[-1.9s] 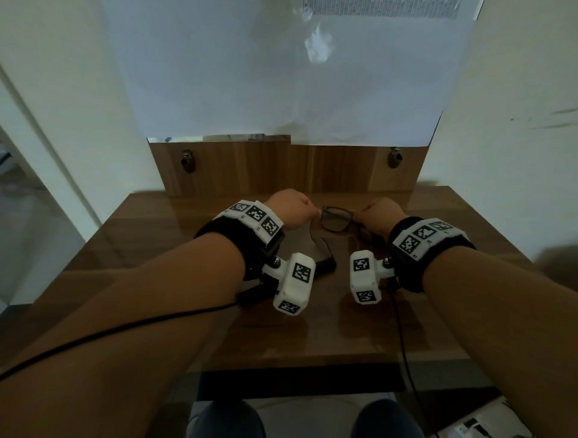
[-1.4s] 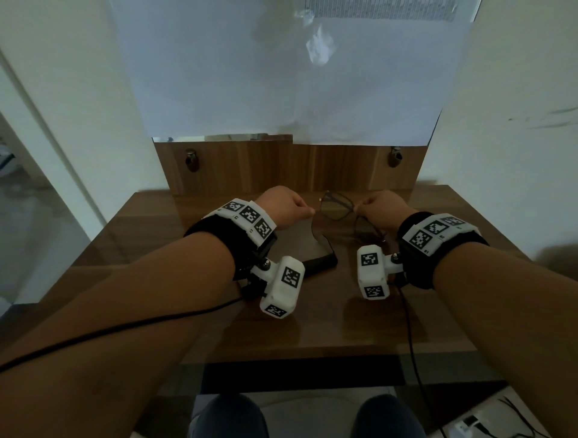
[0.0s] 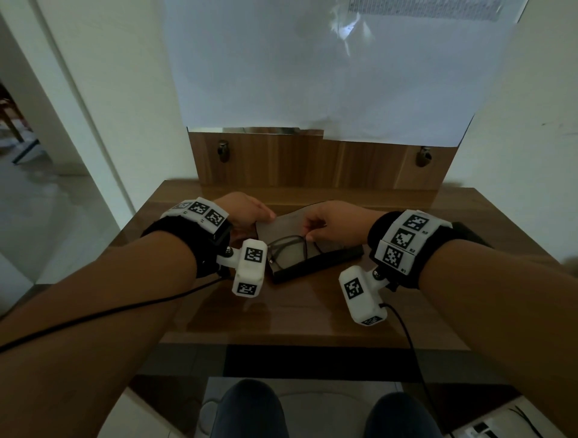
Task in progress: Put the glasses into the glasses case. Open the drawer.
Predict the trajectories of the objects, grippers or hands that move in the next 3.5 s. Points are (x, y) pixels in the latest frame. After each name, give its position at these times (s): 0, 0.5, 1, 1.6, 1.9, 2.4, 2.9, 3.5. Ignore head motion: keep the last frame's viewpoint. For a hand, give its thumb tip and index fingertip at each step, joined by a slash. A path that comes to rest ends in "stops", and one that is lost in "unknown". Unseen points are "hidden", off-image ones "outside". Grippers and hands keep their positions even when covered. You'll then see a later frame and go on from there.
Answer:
dark-framed eyeglasses: (300, 249) (303, 254) (312, 249) hidden hidden hidden hidden hidden
black folding glasses case: (303, 253) (309, 254) (316, 259) (316, 258) (316, 258) (317, 257) (333, 265) (319, 267)
left hand: (273, 217)/(276, 219) (281, 217)/(280, 217) (302, 231)/(295, 232) (310, 268)/(298, 249) (311, 276)/(297, 250) (308, 258)/(298, 247) (326, 261)/(329, 256) (394, 319)/(395, 315)
right hand: (306, 236)/(302, 235) (311, 243)/(306, 241) (321, 226)/(316, 210) (332, 257)/(326, 241) (333, 264)/(326, 245) (340, 264)/(328, 247) (379, 257)/(370, 255) (407, 346)/(400, 357)

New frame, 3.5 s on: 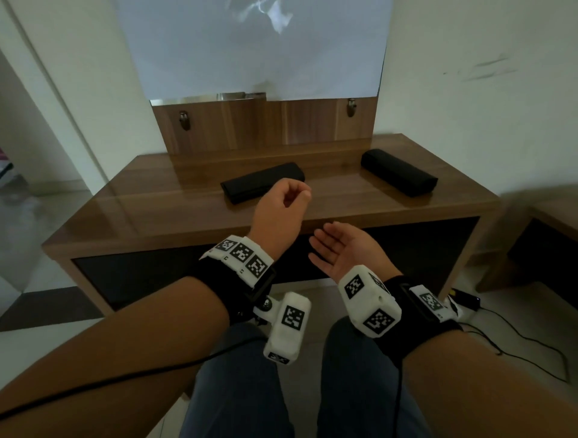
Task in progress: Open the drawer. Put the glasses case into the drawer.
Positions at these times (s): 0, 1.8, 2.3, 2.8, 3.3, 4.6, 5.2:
black folding glasses case: (262, 182) (262, 182) (262, 182) (262, 182) (262, 182) (269, 178) (278, 176)
wooden drawer with black front: (294, 261) (296, 278) (311, 288) (330, 307) (325, 326) (307, 321) (307, 321)
left hand: (307, 189)/(310, 190) (343, 262)/(342, 242) (341, 257)/(347, 256) (344, 265)/(345, 276) (341, 261)/(341, 259) (254, 160)/(249, 170) (258, 163)/(252, 156)
right hand: (330, 224)/(323, 228) (428, 285)/(414, 275) (375, 232)/(360, 236) (371, 262)/(370, 269) (347, 255)/(350, 268) (285, 151)/(289, 162) (294, 154)/(303, 158)

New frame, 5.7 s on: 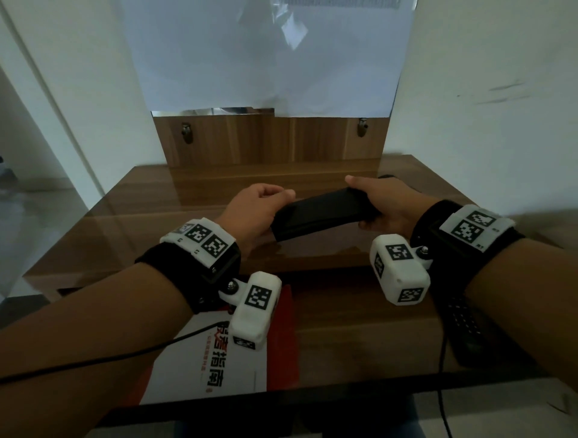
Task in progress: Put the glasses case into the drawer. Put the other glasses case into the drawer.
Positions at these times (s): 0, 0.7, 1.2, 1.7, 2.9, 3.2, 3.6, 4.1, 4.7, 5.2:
black folding glasses case: (323, 213) (359, 274) (359, 302) (361, 292) stops
black oblong glasses case: (410, 201) (410, 201) (410, 201) (410, 201) (410, 201) (410, 201) (409, 203) (409, 206) (395, 198) (372, 244)
left hand: (293, 190)/(290, 192) (332, 256)/(321, 269) (333, 292)/(321, 303) (335, 292)/(323, 296) (395, 229)/(388, 235) (400, 191)/(390, 195) (399, 167)/(382, 172) (404, 173)/(384, 185) (371, 177)/(360, 187) (340, 237)/(333, 241)
right hand: (343, 180)/(349, 192) (387, 255)/(396, 274) (395, 291)/(395, 296) (390, 283)/(395, 285) (408, 208)/(402, 219) (433, 185)/(429, 186) (416, 195)/(445, 196) (415, 220)/(439, 213) (427, 217)/(429, 192) (408, 240)/(410, 242)

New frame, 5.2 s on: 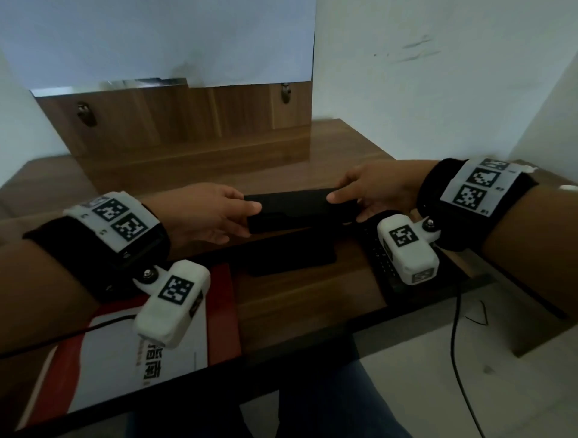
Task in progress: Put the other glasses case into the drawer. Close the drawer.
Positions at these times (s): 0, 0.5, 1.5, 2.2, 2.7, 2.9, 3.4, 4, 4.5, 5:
black oblong glasses case: (300, 210) (304, 281) (303, 302) hidden hidden hidden hidden hidden hidden hidden
wooden drawer with black front: (266, 330) (266, 330) (266, 330) (280, 342) (276, 331) (272, 320) (258, 291) (259, 284) (254, 271) (255, 269)
left hand: (260, 206)/(258, 211) (272, 287)/(271, 286) (271, 299)/(268, 296) (310, 364)/(314, 344) (303, 334)/(302, 321) (297, 313)/(294, 303) (277, 265)/(268, 215) (267, 267)/(256, 209) (255, 247)/(250, 210) (252, 241)/(250, 212)
right hand: (328, 200)/(333, 202) (332, 260)/(339, 252) (315, 277)/(330, 274) (325, 358)/(291, 310) (310, 333)/(289, 290) (304, 314)/(286, 277) (282, 273)/(277, 209) (276, 265)/(279, 207) (273, 249)/(282, 211) (270, 240)/(282, 208)

